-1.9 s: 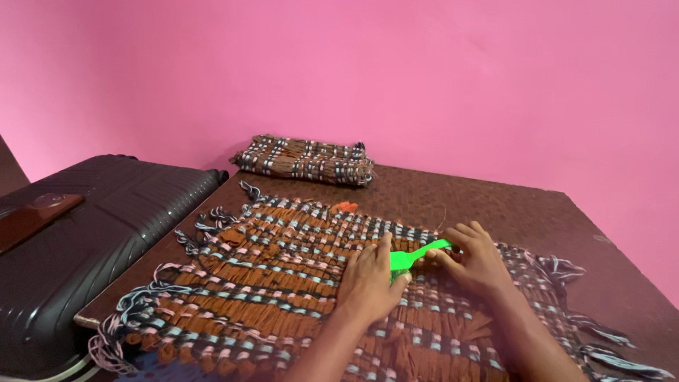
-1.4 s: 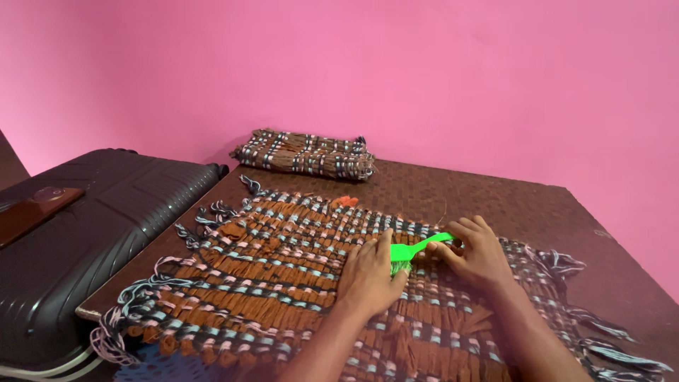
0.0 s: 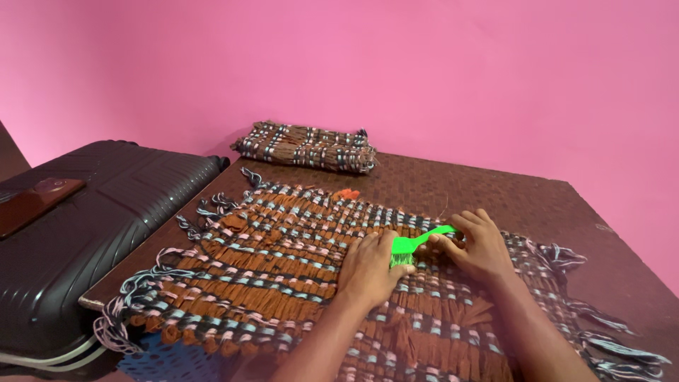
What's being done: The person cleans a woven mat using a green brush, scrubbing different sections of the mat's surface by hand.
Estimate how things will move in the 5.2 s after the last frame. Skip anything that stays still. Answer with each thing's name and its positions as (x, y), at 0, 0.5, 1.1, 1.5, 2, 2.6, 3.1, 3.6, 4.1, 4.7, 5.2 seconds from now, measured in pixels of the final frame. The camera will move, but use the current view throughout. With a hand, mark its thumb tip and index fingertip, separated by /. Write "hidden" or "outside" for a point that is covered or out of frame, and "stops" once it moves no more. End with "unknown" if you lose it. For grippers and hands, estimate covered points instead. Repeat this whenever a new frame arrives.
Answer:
green scrub brush: (419, 241) (420, 239) (418, 243) (419, 237) (419, 232) (420, 224) (421, 217) (422, 215) (422, 210) (421, 204) (419, 203)
left hand: (414, 269)/(392, 238) (413, 269)/(394, 244) (419, 271)/(380, 213) (417, 270)/(378, 212) (414, 273)/(380, 213) (414, 275)/(379, 214) (414, 274)/(380, 216) (415, 274)/(393, 235) (415, 272)/(393, 238) stops
right hand: (434, 237)/(452, 229) (435, 236)/(452, 228) (432, 241)/(450, 235) (435, 237)/(453, 232) (432, 232)/(451, 224) (433, 225)/(458, 222) (430, 219)/(455, 211) (428, 216)/(456, 215) (428, 212)/(456, 215) (425, 206)/(453, 205) (425, 204)/(454, 201)

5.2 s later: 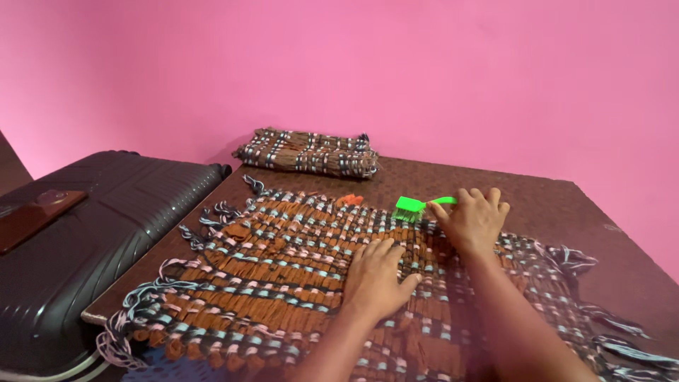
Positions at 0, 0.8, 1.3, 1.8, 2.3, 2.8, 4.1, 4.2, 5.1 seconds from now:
green scrub brush: (423, 206) (426, 204) (430, 201) (457, 194) (454, 240) (447, 252) stops
left hand: (418, 277)/(398, 246) (418, 277)/(399, 246) (417, 277)/(398, 245) (418, 277)/(399, 246) (417, 276)/(399, 246) (431, 284)/(392, 227) (430, 283)/(401, 240) stops
right hand: (429, 207)/(459, 204) (431, 204)/(459, 204) (433, 206)/(462, 207) (470, 200)/(493, 218) (473, 242)/(491, 239) (463, 253)/(481, 245) stops

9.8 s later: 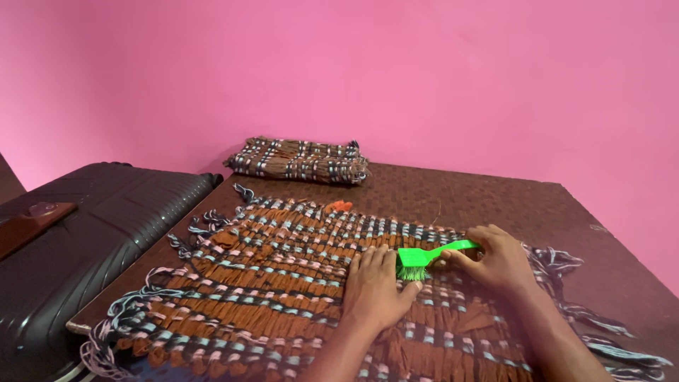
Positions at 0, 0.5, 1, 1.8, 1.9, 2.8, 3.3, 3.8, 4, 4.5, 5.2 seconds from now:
left hand: (417, 284)/(386, 247) (417, 284)/(385, 246) (416, 283)/(387, 245) (416, 283)/(384, 245) (415, 282)/(384, 245) (416, 284)/(384, 239) (414, 283)/(384, 245) (414, 283)/(387, 245) (414, 283)/(385, 244) (417, 287)/(378, 231) (419, 290)/(382, 238)
right hand: (446, 255)/(468, 241) (448, 252)/(470, 244) (449, 248)/(473, 247) (457, 247)/(470, 240) (458, 245)/(468, 241) (455, 251)/(467, 252) (453, 243)/(469, 233) (452, 241)/(468, 235) (453, 242)/(471, 237) (451, 251)/(461, 259) (445, 250)/(465, 245)

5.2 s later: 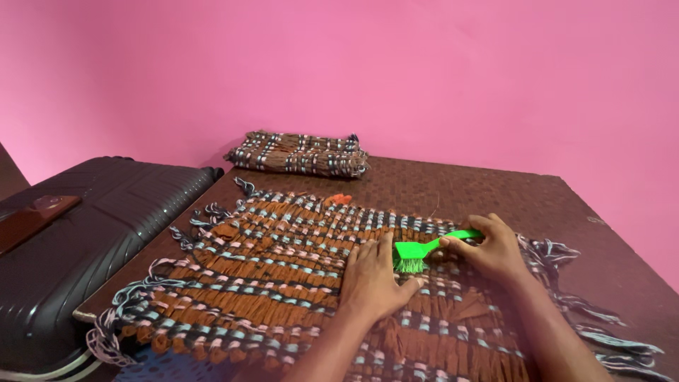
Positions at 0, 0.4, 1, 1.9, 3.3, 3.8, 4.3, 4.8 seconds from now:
green scrub brush: (430, 246) (431, 241) (435, 235) (438, 232) (435, 232) (437, 229) (431, 250) (433, 245)
right hand: (446, 243)/(466, 238) (448, 239)/(468, 235) (449, 231)/(476, 230) (452, 233)/(479, 238) (450, 231)/(474, 231) (450, 228)/(474, 228) (449, 240)/(464, 248) (450, 239)/(468, 235)

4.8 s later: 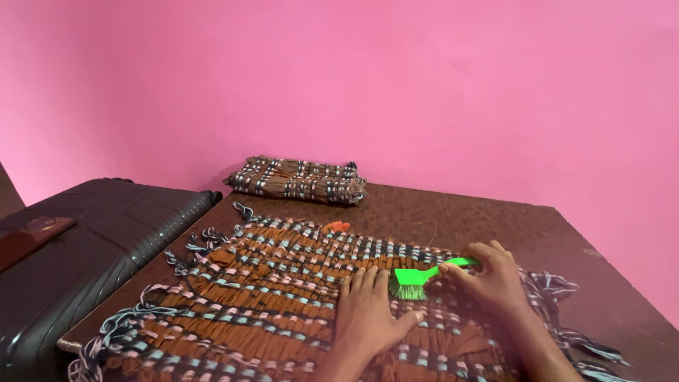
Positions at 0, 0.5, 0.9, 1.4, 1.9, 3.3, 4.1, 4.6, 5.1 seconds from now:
green scrub brush: (429, 274) (433, 264) (434, 261) (438, 260) (427, 279) (444, 252) (436, 252) stops
left hand: (419, 315)/(377, 269) (419, 314)/(379, 271) (418, 314)/(380, 271) (417, 314)/(380, 272) (420, 315)/(378, 266) (417, 313)/(393, 272) (415, 314)/(399, 280) stops
right hand: (446, 268)/(463, 264) (446, 262)/(468, 261) (447, 259)/(470, 260) (457, 253)/(475, 248) (443, 271)/(461, 264) (463, 252)/(484, 269) (452, 256)/(474, 259) (453, 253)/(474, 252) (460, 256)/(469, 247)

